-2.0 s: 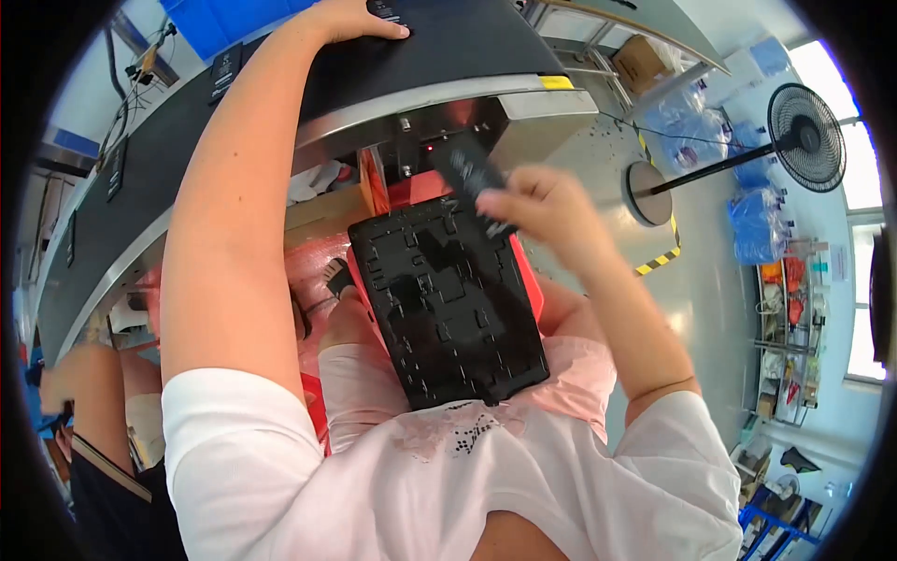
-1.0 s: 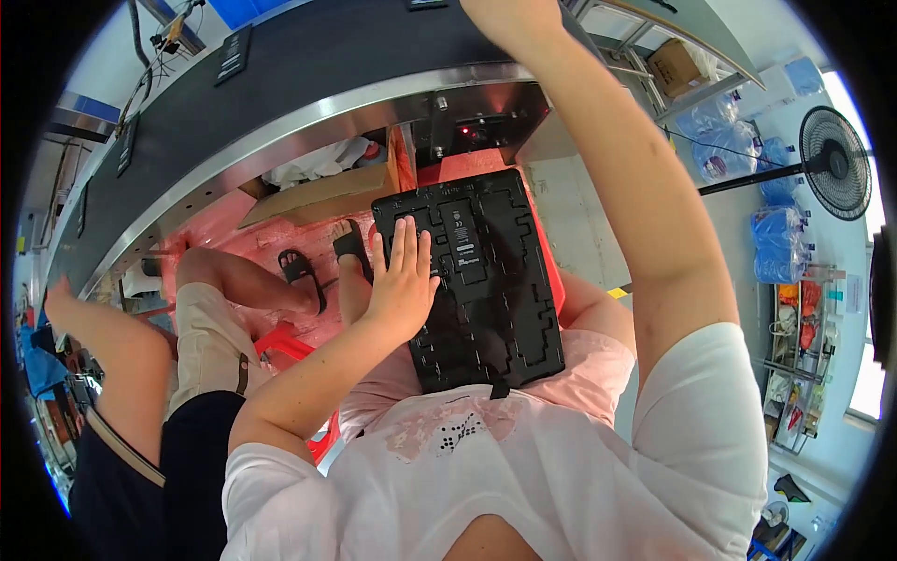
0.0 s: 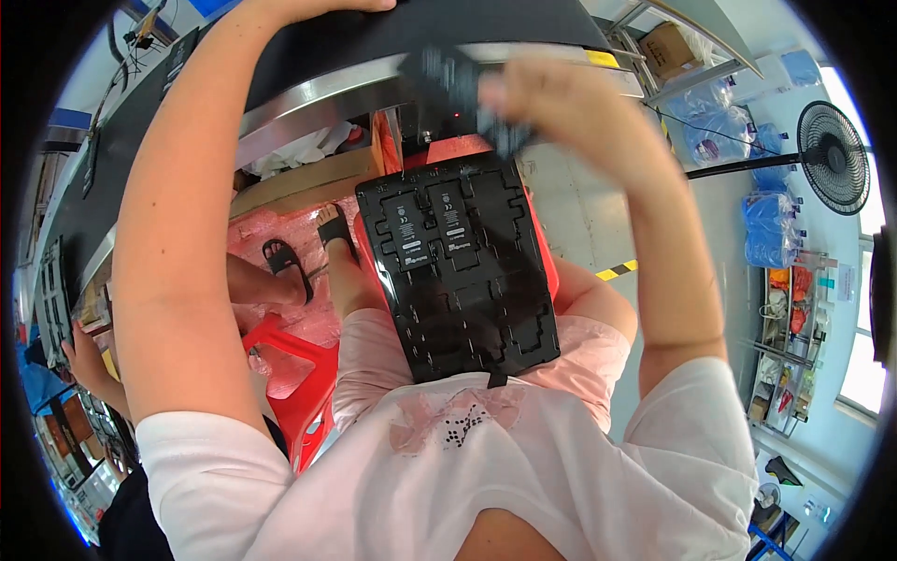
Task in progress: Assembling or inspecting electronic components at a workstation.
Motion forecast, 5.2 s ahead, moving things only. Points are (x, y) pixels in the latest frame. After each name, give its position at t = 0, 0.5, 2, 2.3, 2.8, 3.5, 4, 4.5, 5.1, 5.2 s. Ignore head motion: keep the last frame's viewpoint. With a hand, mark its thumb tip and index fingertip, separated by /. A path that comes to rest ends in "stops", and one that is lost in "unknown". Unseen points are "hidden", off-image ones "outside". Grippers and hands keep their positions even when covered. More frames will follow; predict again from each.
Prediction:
black phone battery: (460, 95) (495, 205) (497, 201) (497, 201) (497, 201) (497, 201) (497, 201) hidden hidden hidden
black phone battery: (348, 150) (450, 304) (442, 326) (442, 326) (442, 326) (442, 326) (442, 326) hidden hidden hidden
black phone battery: (179, 63) (179, 63) (536, 273) (524, 306) (517, 306) (539, 316) (539, 316) hidden hidden hidden
black phone battery: (90, 161) (90, 161) outside (358, 4) (483, 335) (497, 325) (497, 325) hidden hidden hidden
black plastic tray: (53, 306) (53, 306) (53, 306) (53, 306) (53, 306) (53, 306) (613, 43) (538, 254) (467, 262) (460, 262)
left hand: (383, 8)/outside (450, 339)/(443, 259) (307, 25)/outside (381, 29)/outside (484, 359)/(481, 304) (406, 163)/(414, 150) outside/(351, 54) (349, 210)/(370, 196) (376, 216)/(365, 219) (372, 211)/(364, 219)
right hand: (484, 96)/(521, 105) (503, 218)/(517, 209) (534, 259)/(541, 274) (527, 304)/(533, 308) (511, 308)/(526, 301) (534, 319)/(543, 282) (598, 203)/(659, 168) (491, 364)/(494, 325) (510, 230)/(524, 212) (507, 235)/(508, 218)

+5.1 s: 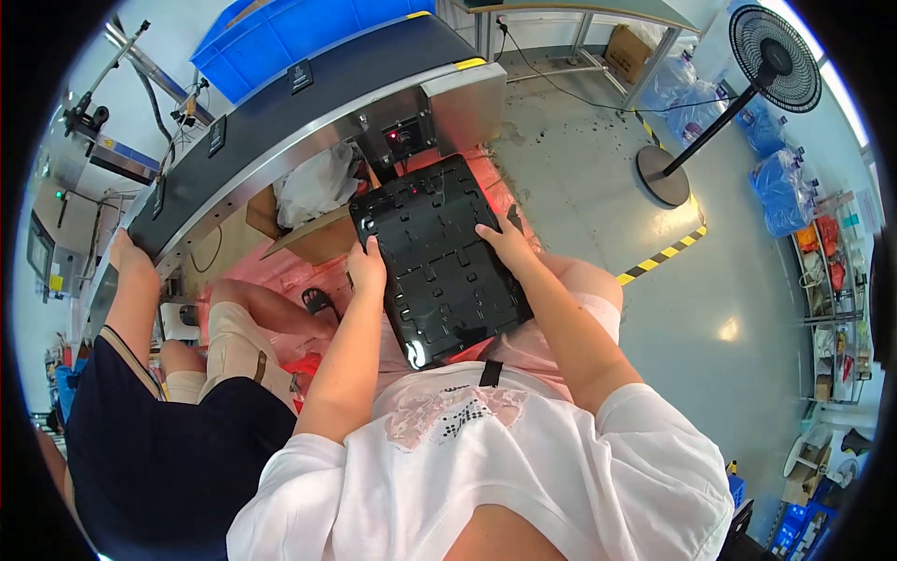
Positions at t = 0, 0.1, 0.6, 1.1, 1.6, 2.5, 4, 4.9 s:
black phone battery: (300, 76) (300, 76) (300, 76) (402, 41) (430, 217) (407, 212) stops
black phone battery: (217, 135) (217, 135) (217, 135) (310, 80) (380, 192) (374, 234) stops
black phone battery: hidden hidden (152, 195) (152, 195) (152, 195) (152, 195) (152, 195) (431, 27)
black phone battery: hidden hidden hidden hidden hidden (148, 206) (148, 206) (299, 81)
left hand: (366, 240)/(361, 246) (363, 238)/(361, 248) (340, 213)/(340, 232) (312, 88)/(308, 62) (385, 210)/(366, 139) (395, 256)/(382, 220) (400, 235)/(397, 203) (312, 96)/(307, 63)
right hand: (473, 228)/(488, 215) (467, 230)/(474, 223) (407, 122)/(441, 133) (388, 41)/(417, 50) (426, 212)/(451, 217) (456, 201)/(471, 183) (407, 152)/(441, 174) (428, 34)/(456, 29)

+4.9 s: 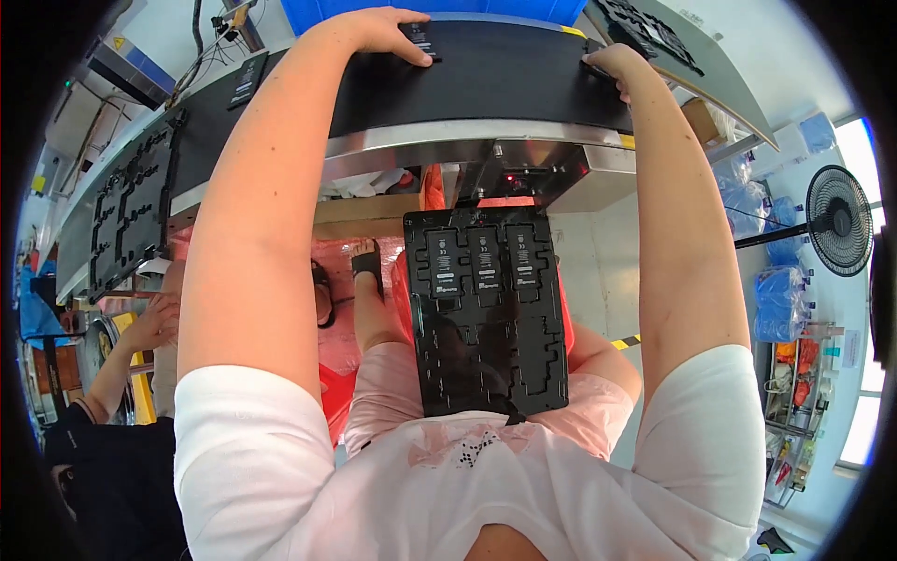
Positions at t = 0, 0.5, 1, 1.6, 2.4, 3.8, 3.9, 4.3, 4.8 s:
black phone battery: (597, 62) (523, 267) (495, 353) stops
black phone battery: (416, 39) (461, 276) (449, 358) (452, 360) stops
black phone battery: (248, 80) (248, 80) (342, 45) (472, 28) (534, 350) stops
black plastic tray: (133, 203) (133, 203) (133, 203) (133, 203) (133, 203) (133, 203) (133, 203) (133, 203) (272, 119)
left hand: (419, 64)/(424, 17) (462, 318)/(455, 229) (465, 390)/(468, 348) (493, 402)/(507, 370) (424, 339)/(396, 313) (424, 335)/(405, 324) (426, 334)/(410, 318) (417, 328)/(403, 311) (231, 187)/(263, 177)
right hand: (577, 59)/(604, 68) (543, 264)/(542, 271) (518, 317)/(522, 282) (456, 36)/(493, 36) (529, 359)/(546, 361) (527, 366)/(526, 348) (526, 357)/(531, 334) (535, 324)/(538, 308) (539, 340)/(546, 324)

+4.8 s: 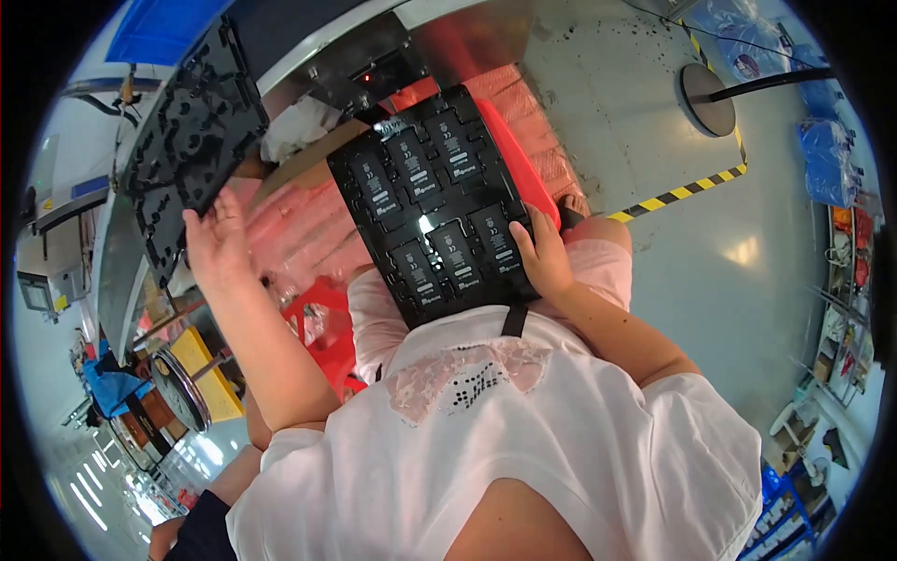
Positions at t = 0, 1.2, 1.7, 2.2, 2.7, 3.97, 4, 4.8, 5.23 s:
black plastic tray: (193, 140) (451, 211) (449, 212) (464, 228) (463, 229) (461, 236) stops
stack of black phone batteries: hidden hidden hidden hidden outside (386, 189) (391, 189) (444, 187) (484, 159)
left hand: (181, 215)/(201, 192) (385, 212)/(382, 213) (381, 224)/(386, 220) (403, 243)/(402, 237) (393, 236)/(384, 238) (402, 224)/(391, 219) (402, 223)/(391, 218) (416, 206)/(362, 205) (429, 221)/(403, 186)
right hand: (515, 225)/(527, 203) (511, 165)/(512, 154) (498, 166)/(497, 159) (524, 180)/(527, 169) outside (418, 214)/(439, 205) (414, 211)/(438, 200) (452, 206)/(481, 183) (482, 184)/(515, 170)

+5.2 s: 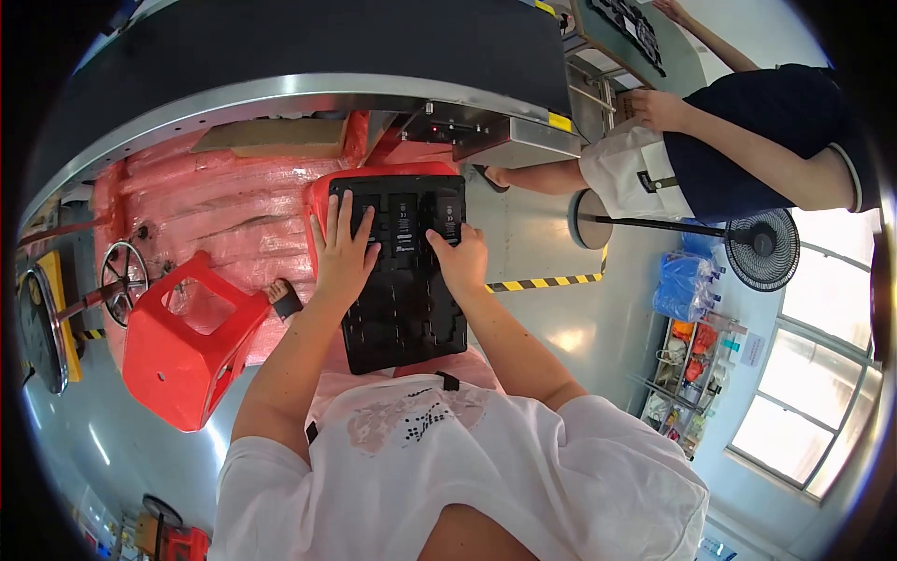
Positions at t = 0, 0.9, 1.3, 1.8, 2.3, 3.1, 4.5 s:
stack of black phone batteries: (448, 217) (430, 208) (441, 216) (466, 228) (488, 261) (426, 299) hidden
left hand: (377, 245)/(371, 207) (407, 266)/(404, 234) (408, 267)/(404, 235) (432, 262)/(430, 222) (443, 264)/(439, 229) (363, 312)/(353, 308) (415, 340)/(424, 305)
right hand: (431, 233)/(455, 231) (421, 224)/(452, 212) (435, 233)/(463, 218) (454, 239)/(465, 239) (479, 267)/(480, 269) (419, 323)/(431, 316) (444, 342)/(437, 312)

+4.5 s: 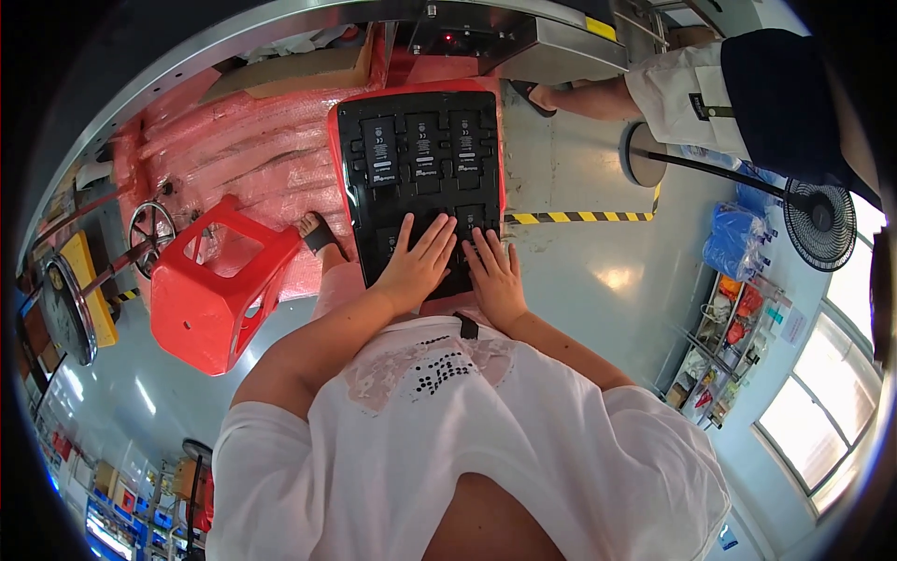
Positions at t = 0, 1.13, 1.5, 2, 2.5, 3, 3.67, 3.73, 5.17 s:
left hand: (443, 274)/(452, 236) (394, 273)/(394, 236) (409, 261)/(382, 209) (412, 237)/(424, 204) (361, 191)/(352, 183) (390, 214)/(379, 185) (391, 246)/(365, 214) (382, 253)/(359, 234) (399, 277)/(397, 284)
right hand: (475, 276)/(467, 244) (474, 294)/(464, 260) (479, 287)/(465, 261) (432, 209)/(416, 187) (409, 163)/(390, 138) (467, 240)/(468, 202) (557, 243)/(562, 231) (568, 235)/(569, 226) (635, 11)/(630, 10)

